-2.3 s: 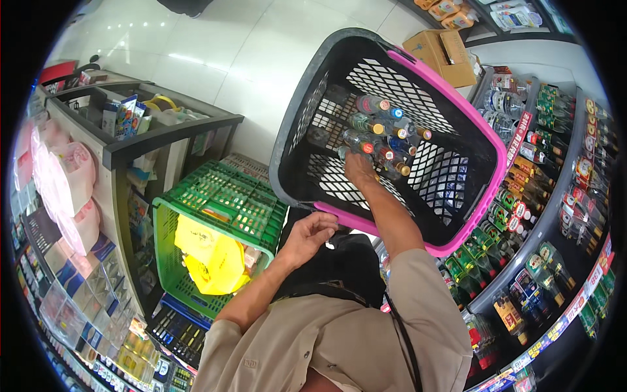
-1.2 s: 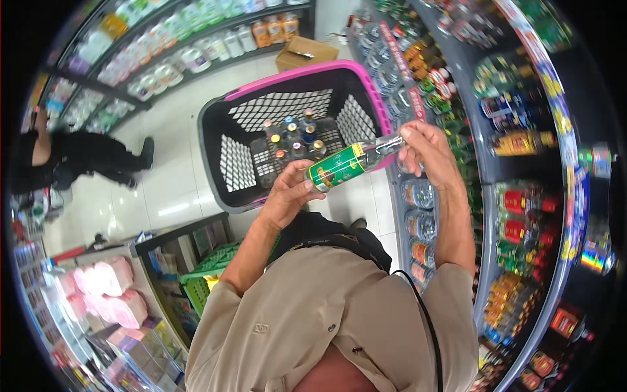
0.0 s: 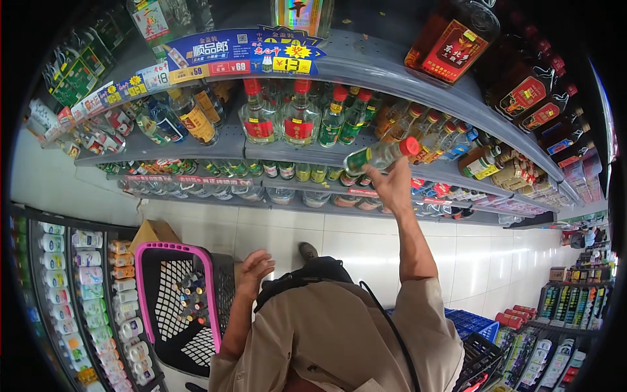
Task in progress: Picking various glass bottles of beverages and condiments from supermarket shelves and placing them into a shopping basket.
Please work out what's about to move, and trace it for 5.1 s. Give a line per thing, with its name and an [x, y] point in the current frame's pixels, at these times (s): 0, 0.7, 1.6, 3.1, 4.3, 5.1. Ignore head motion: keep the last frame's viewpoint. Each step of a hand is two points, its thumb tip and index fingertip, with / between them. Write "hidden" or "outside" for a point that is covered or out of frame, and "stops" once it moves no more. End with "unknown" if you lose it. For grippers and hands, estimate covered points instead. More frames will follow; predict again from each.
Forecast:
clear bottle with green label and red cap: [377, 157] [377, 126] [377, 118] [360, 131] stops
clear bottle with tall gold cap and orange label: [209, 289] [209, 289] [209, 289] [209, 289] [212, 290] [166, 306]
left hand: [266, 263]/[264, 252] [250, 290]/[246, 287] [254, 291]/[251, 288] outside [236, 331]/[236, 332] [195, 323]/[171, 324]
right hand: [365, 171]/[379, 149] [369, 134]/[382, 119] [372, 124]/[388, 105] [272, 268]/[263, 261] [215, 288]/[207, 281] [150, 282]/[152, 278]

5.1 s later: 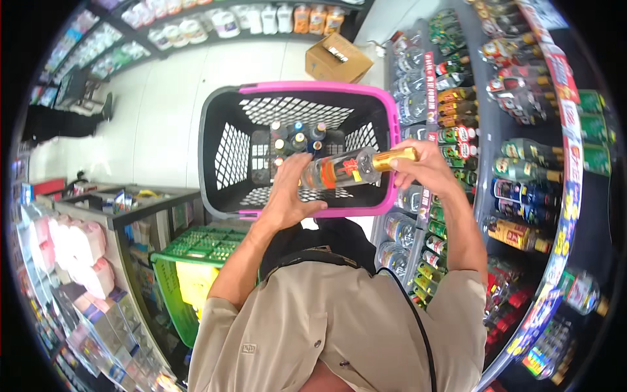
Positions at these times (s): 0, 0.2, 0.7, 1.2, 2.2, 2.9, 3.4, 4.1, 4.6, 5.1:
clear bottle with tall gold cap and orange label: [348, 170] [428, 293] [481, 338] [477, 361] [540, 353] hidden [602, 240] [598, 231] [599, 226] [598, 241]
left hand: [320, 207]/[311, 163] [333, 215]/[338, 162] [342, 231]/[351, 187] [376, 264]/[398, 234] [466, 289]/[495, 249] [361, 227]/[365, 205] [354, 215]/[356, 197] [360, 215]/[363, 200] [362, 215]/[366, 203] [358, 230]/[359, 216]
right hand: [391, 161]/[389, 156] [427, 177]/[422, 170] [405, 226]/[424, 184] [406, 278]/[453, 249] [521, 322]/[549, 309] unknown

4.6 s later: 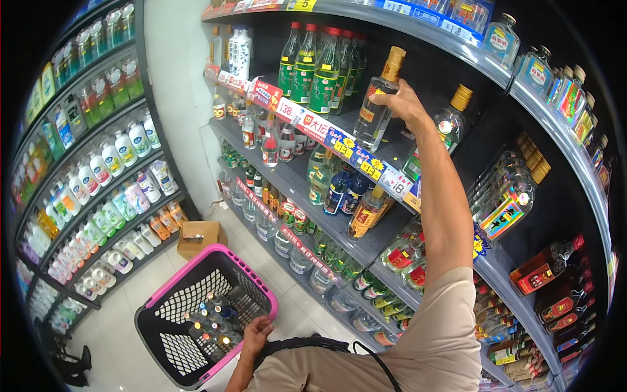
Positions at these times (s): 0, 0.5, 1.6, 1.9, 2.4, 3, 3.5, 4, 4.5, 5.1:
clear bottle with tall gold cap and orange label: [378, 106] [367, 120] [367, 120] [367, 120] [367, 120] [367, 120] [367, 120] [367, 120] [367, 120] hidden
clear bottle with yellow and red label: hidden hidden [220, 337] [220, 337] [213, 339] [190, 323] [222, 308] [258, 308] [317, 311] [357, 302]
left hand: [272, 328]/[269, 320] [281, 338]/[274, 330] [238, 373]/[235, 368] [236, 375]/[234, 370] [224, 375]/[220, 370] [202, 357]/[184, 335] [229, 352]/[213, 325] [262, 355]/[244, 328] [315, 356]/[297, 332] [341, 343]/[324, 313]
right hand: [373, 100]/[389, 86] [339, 193]/[353, 165] [228, 340]/[224, 330] [220, 343]/[211, 331] [211, 334]/[210, 328] [168, 291]/[174, 290] [204, 259]/[219, 260] [255, 257]/[264, 258] [335, 287]/[326, 273] [365, 313]/[370, 278]

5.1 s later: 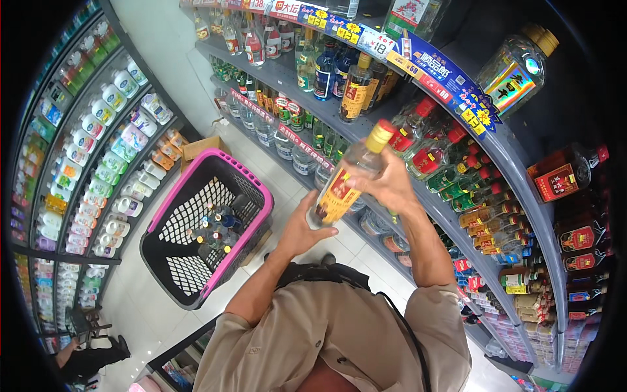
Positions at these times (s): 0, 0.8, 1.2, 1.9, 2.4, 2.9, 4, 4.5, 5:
clear bottle with yellow and red label: [349, 179] [381, 108] stops
left hand: [335, 231]/[314, 195] [270, 256]/[264, 245] [265, 261]/[260, 251] [264, 262]/[260, 253] [266, 261]/[262, 253] [265, 265]/[261, 257] [249, 272]/[244, 266] [234, 278]/[232, 271] [223, 257]/[215, 250]
right hand: [352, 183]/[359, 145] [373, 106]/[396, 92] [372, 105]/[395, 92] [373, 100]/[394, 89] [375, 98]/[396, 85] [377, 101]/[403, 86] [239, 219]/[237, 208] [232, 223]/[227, 213] [226, 201]/[229, 196]

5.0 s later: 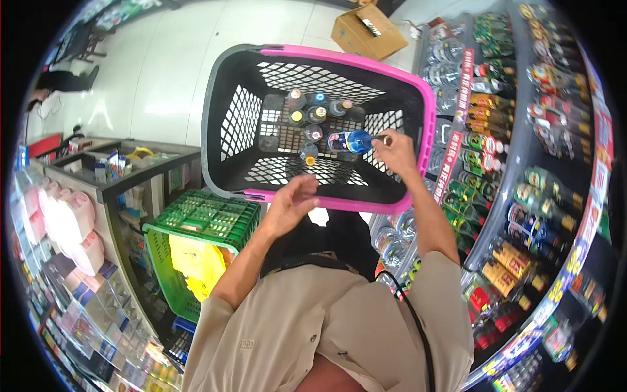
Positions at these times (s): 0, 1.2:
blue glass bottle with dark cap: [354, 142] [429, 202]
left hand: [318, 204]/[314, 177] [387, 246]/[389, 188]
right hand: [374, 142]/[378, 138] [513, 186]/[505, 168]

